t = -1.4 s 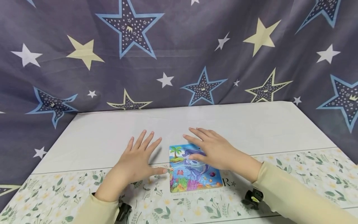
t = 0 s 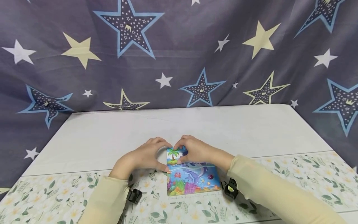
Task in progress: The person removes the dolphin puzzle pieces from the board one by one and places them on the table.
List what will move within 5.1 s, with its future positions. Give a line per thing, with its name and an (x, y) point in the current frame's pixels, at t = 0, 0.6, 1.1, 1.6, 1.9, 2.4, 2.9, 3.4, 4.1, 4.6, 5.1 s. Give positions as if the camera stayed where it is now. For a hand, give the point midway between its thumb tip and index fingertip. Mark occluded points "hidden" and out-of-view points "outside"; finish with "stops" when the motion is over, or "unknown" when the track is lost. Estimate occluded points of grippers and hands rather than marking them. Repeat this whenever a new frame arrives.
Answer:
palm tree puzzle piece: (175, 156) (174, 156) (174, 155) (175, 155) (176, 154) (180, 152) (195, 143) (211, 136) (217, 129) stops
right hand: (172, 156) (171, 156) (172, 155) (172, 153) (172, 151) (177, 146) (191, 139) (207, 132) (214, 124) stops

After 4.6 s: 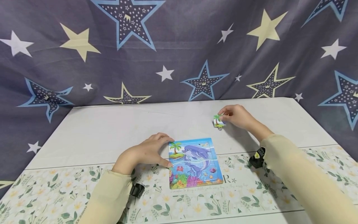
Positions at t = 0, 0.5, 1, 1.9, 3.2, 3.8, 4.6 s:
right hand: (215, 117) (215, 118) (214, 116) (190, 135) (179, 152) (179, 153) (180, 147)

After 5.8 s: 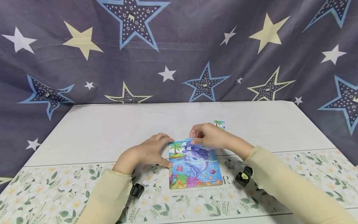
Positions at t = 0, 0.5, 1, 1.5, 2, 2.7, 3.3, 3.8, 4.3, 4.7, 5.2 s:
dolphin head puzzle piece: (192, 145) (202, 142) (213, 139) (226, 134) (232, 127) (237, 123) stops
right hand: (188, 141) (198, 138) (209, 135) (222, 129) (228, 122) (232, 118) (231, 120) (229, 117) (213, 126) (204, 136) (198, 148)

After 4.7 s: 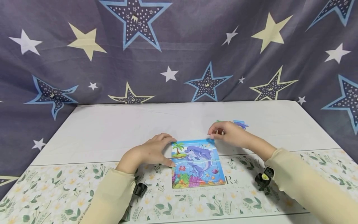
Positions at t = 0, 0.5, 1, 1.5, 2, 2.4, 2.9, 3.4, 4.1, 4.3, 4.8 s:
right hand: (206, 136) (201, 148) (201, 150) (201, 151) (200, 152) (199, 153) (199, 153) (199, 153) (199, 154) (199, 153) (197, 151)

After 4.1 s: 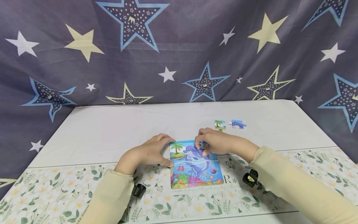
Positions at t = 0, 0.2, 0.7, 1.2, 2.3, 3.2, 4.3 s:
dolphin back and sky puzzle piece: (203, 147) (203, 147) (203, 145) (204, 145) (217, 143) (239, 139) (253, 126)
right hand: (197, 153) (197, 153) (196, 151) (197, 148) (211, 138) (232, 133) (243, 121)

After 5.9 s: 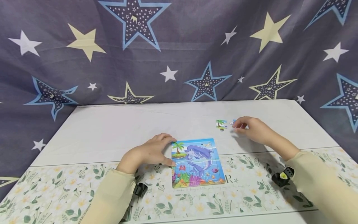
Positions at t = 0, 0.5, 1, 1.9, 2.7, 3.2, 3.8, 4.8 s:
right hand: (230, 129) (213, 141) (202, 149) (185, 157) (180, 160) (181, 160) (181, 160) (181, 157)

